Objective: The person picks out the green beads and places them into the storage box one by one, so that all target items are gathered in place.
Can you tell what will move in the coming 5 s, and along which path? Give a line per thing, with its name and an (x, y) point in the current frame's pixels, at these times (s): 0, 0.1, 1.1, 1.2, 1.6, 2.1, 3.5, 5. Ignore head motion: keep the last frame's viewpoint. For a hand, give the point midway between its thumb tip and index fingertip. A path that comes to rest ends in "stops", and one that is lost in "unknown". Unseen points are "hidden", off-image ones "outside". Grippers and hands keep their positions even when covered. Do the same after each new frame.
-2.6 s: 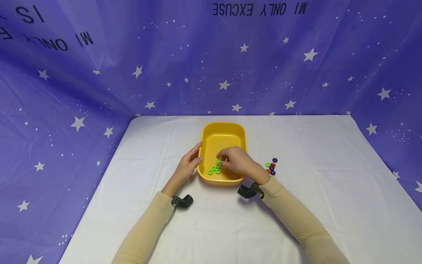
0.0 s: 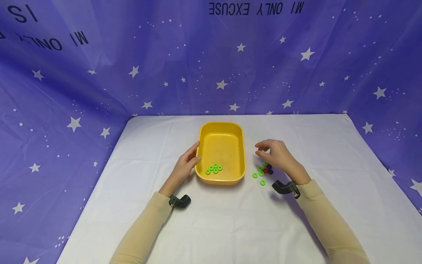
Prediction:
green ring bead: (266, 164) (266, 164) (265, 164) (264, 164) (264, 163) (264, 162) (234, 148) (218, 160)
right hand: (256, 150) (258, 151) (265, 165) (265, 165) (263, 165) (263, 164) (232, 149) (217, 161)

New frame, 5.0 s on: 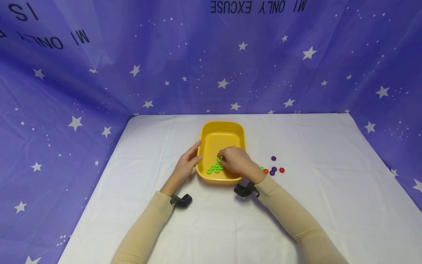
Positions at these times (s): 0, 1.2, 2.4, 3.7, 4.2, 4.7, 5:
green ring bead: (262, 168) (262, 168) (262, 168) (258, 165) (258, 164) (259, 156) (252, 148)
right hand: (218, 160) (220, 155) (259, 162) (258, 167) (258, 166) (259, 156) (250, 150)

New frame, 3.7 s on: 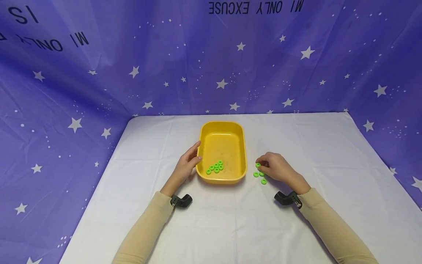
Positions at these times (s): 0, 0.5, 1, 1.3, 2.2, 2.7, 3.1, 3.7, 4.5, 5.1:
green ring bead: (258, 165) (257, 164) (259, 156) (251, 148) (219, 157) (224, 161) (225, 162) stops
right hand: (258, 166) (257, 165) (258, 156) (250, 149) (218, 158) (223, 162) (226, 165) (225, 164) (226, 156) (248, 156)

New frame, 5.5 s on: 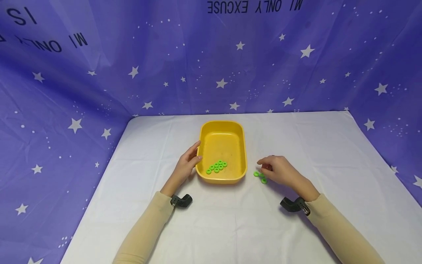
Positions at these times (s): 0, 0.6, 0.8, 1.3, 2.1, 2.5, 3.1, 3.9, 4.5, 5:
green ring bead: (264, 180) (264, 180) (265, 179) (266, 177) (267, 174) (260, 163) (237, 152) (221, 156) (222, 159) (222, 159)
right hand: (259, 168) (263, 178) (262, 179) (266, 181) (267, 176) (259, 165) (235, 154) (218, 158) (222, 158) (222, 157)

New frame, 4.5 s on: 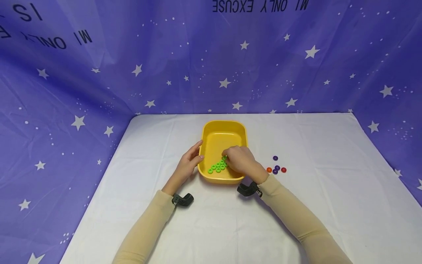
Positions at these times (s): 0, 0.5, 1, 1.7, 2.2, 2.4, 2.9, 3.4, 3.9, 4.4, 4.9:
green ring bead: (258, 175) (258, 175) (258, 175) (258, 175) (258, 175) (258, 175) (258, 173) (257, 172) (257, 168) (258, 158) (248, 150)
right hand: (224, 158) (224, 157) (224, 157) (237, 152) (254, 162) (256, 171) (257, 175) (256, 174) (257, 168) (257, 159) (247, 151)

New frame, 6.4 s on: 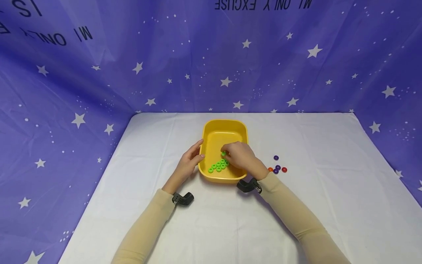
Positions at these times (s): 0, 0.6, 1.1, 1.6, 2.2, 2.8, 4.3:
right hand: (222, 154) (222, 155) (223, 157) (223, 156) (221, 153) (250, 150) (264, 178)

